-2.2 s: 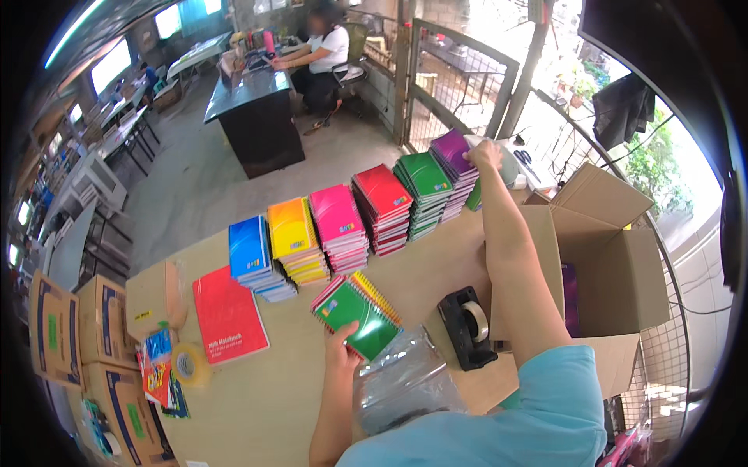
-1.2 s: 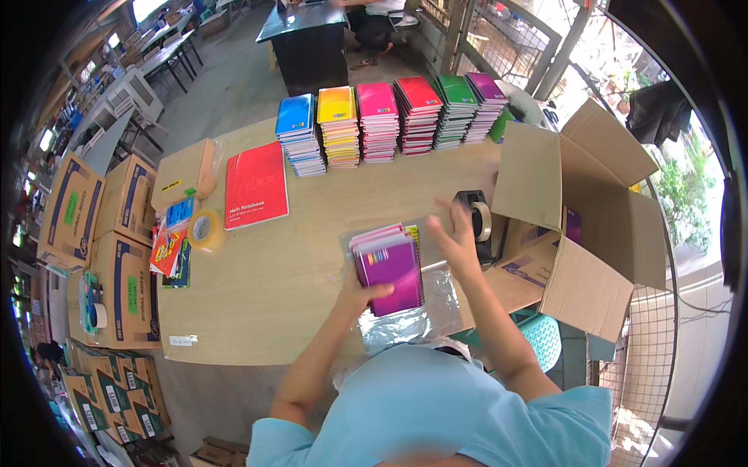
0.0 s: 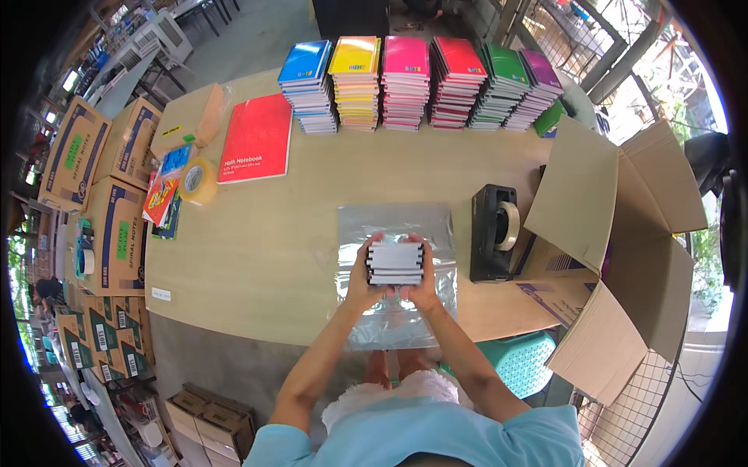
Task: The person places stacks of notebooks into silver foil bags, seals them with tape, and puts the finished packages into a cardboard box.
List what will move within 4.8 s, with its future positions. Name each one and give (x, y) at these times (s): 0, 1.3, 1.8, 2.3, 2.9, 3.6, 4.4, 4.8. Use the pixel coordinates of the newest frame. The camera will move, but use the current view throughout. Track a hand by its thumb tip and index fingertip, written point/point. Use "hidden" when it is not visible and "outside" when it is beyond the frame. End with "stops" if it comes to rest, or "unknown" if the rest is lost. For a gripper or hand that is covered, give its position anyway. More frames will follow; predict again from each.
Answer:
stack of assorted spiral notebooks: (395, 263) (397, 277) (398, 281) (384, 275) (398, 264) (398, 264) (391, 271) (395, 270)
shiny plastic wrapper: (394, 283) (394, 283) (394, 283) (394, 283) (402, 264) (405, 269) (397, 268) (397, 261)
left hand: (404, 285)/(376, 239) (406, 300)/(383, 252) (359, 312)/(328, 260) (360, 318)/(333, 265) (373, 321)/(371, 312) (378, 326)/(373, 314) (414, 326)/(411, 297) (413, 318)/(408, 287)
right hand: (386, 292)/(412, 236) (392, 295)/(412, 249) (382, 274)/(393, 243) (368, 275)/(370, 246) (398, 267)/(406, 253) (419, 322)/(422, 315) (440, 256)/(445, 249) (382, 238)/(401, 240)

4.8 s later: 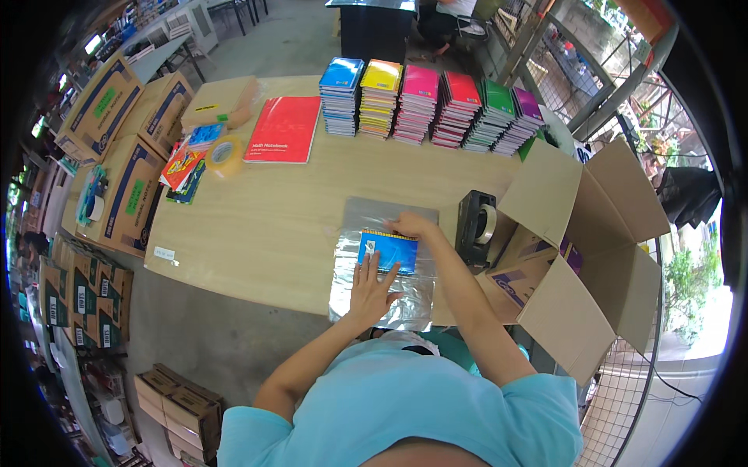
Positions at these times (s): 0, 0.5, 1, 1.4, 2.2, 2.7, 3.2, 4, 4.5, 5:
left hand: (401, 293)/(399, 263) (398, 305)/(400, 272) (397, 288)/(395, 256) (396, 289)/(397, 259) (387, 285)/(384, 256) (351, 256)/(358, 244) (371, 277)/(377, 261) (372, 277)/(375, 264) (373, 278)/(375, 265) (382, 286)/(390, 263)
right hand: (380, 226)/(394, 233) (406, 220)/(408, 216) (404, 214)/(406, 208) (392, 231)/(389, 225) (385, 260)/(382, 257) (382, 280)/(384, 253) (386, 278)/(383, 257) (486, 254)/(486, 258) (401, 264)/(403, 259) (401, 271)/(411, 243)

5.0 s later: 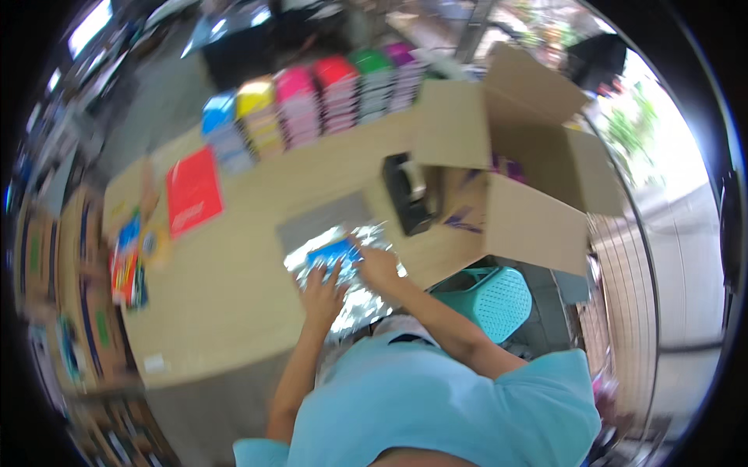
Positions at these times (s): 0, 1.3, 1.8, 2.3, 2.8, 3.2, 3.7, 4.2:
left hand: (346, 287)/(340, 263) (334, 290)/(296, 278) (323, 290)/(338, 262) (325, 294)/(356, 265) (350, 275)/(350, 270) (360, 291)/(348, 260) (352, 261)/(343, 263) (343, 269)/(329, 242)
right hand: (355, 265)/(349, 235) (375, 273)/(361, 248) (371, 243)/(366, 243) (354, 256)/(355, 253) (345, 256)/(336, 206) (345, 257)/(338, 205) (360, 244)/(364, 198) (349, 259)/(339, 234)

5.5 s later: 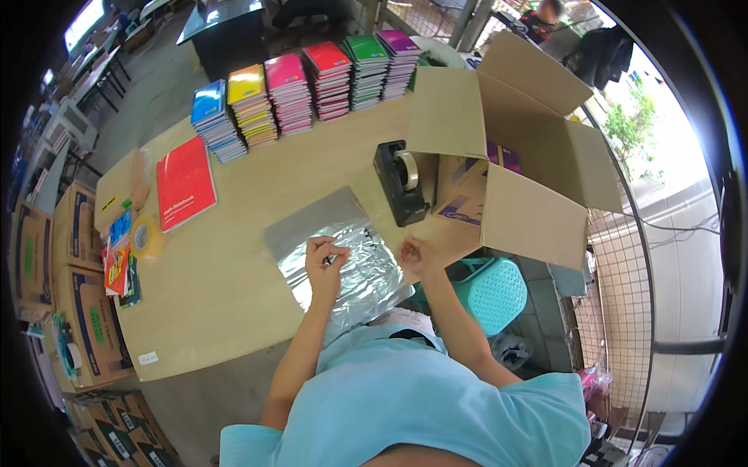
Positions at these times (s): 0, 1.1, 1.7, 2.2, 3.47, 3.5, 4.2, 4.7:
left hand: (348, 255)/(346, 251) (353, 254)/(344, 204) (360, 270)/(331, 233) (344, 279)/(317, 234) (336, 300)/(357, 262) (335, 300)/(358, 262) (339, 299)/(359, 272) (355, 278)/(345, 258)
right hand: (412, 237)/(409, 240) (359, 268)/(366, 262) (361, 273)/(358, 230) (383, 269)/(387, 226) (374, 241)/(368, 241) (375, 241)/(368, 241) (347, 258)/(344, 254) (347, 254)/(334, 208)

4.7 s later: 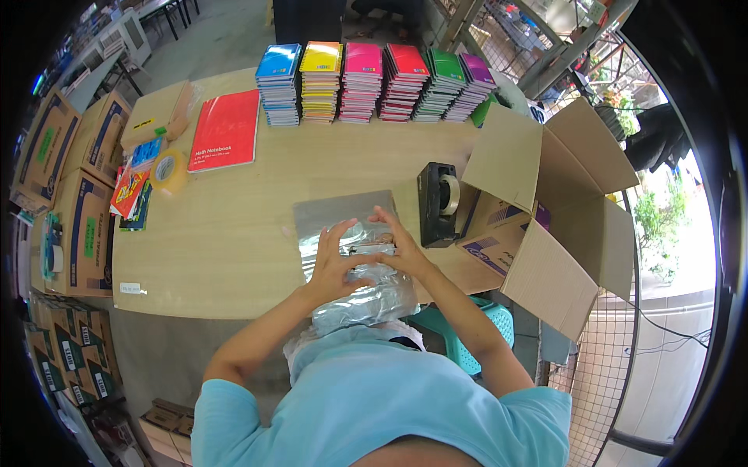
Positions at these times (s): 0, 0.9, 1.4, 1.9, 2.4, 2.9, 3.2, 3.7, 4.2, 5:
stack of assorted spiral notebooks: (369, 248) (373, 248) (359, 235) (376, 247) (375, 250) (378, 252) (381, 249) (378, 249) (372, 260) (572, 212)
shiny plastic wrapper: (369, 248) (373, 248) (359, 235) (376, 247) (375, 250) (378, 252) (381, 249) (378, 249) (372, 260) (572, 212)
left hand: (374, 283)/(371, 261) (371, 257)/(348, 220) (348, 233)/(343, 228) (375, 250)/(374, 246) (377, 254)/(374, 252) (378, 254)/(378, 253) (376, 251)/(372, 230) (374, 255)/(372, 231) (367, 273)/(380, 231) (345, 287)/(335, 259)
right hand: (373, 257)/(377, 209) (379, 240)/(388, 209) (394, 268)/(396, 266) (452, 230)/(462, 221) (451, 245)/(449, 249) (398, 244)/(395, 265) (388, 258)/(389, 275) (390, 265)/(387, 279) (390, 258)/(393, 262) (585, 202)/(590, 198)

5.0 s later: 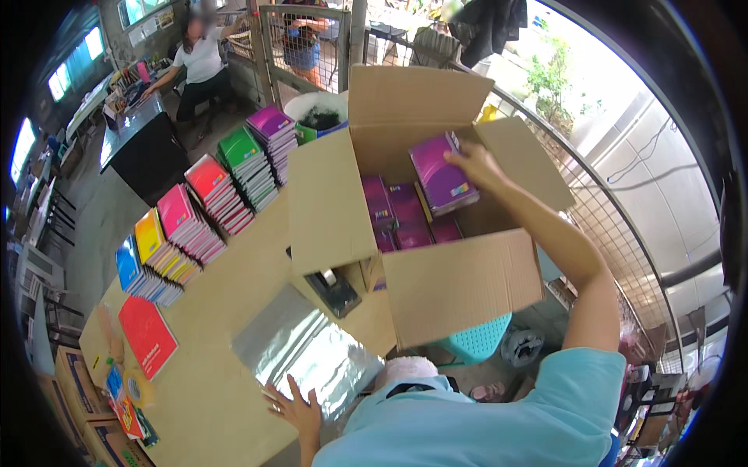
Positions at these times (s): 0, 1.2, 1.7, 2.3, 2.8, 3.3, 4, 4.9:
blue spiral notebook: (127, 263) (127, 263) (116, 284) (169, 301) (173, 286) (223, 271) hidden hidden
yellow spiral notebook: (148, 236) (148, 236) (148, 236) (144, 238) (150, 299) (196, 279) (172, 265) (168, 287)
green spiral notebook: (238, 147) (238, 147) (238, 147) (238, 147) (238, 147) (246, 149) (202, 275) (201, 300)
pink spiral notebook: (175, 209) (175, 209) (175, 209) (175, 209) (175, 209) (175, 209) (175, 209) (187, 248)
left hand: (311, 392)/(286, 379) (128, 290)/(114, 293) (112, 289)/(112, 282) (165, 307)/(163, 297) (142, 311)/(150, 286) (193, 285)/(199, 273) (181, 285)/(191, 270) (179, 299)/(192, 281)
right hand: (445, 155)/(452, 142) (223, 286)/(185, 253) (161, 208)/(164, 193) (156, 231)/(155, 203) (148, 255)/(145, 231) (248, 148)/(256, 138) (195, 237)/(204, 223) (189, 245)/(191, 232)

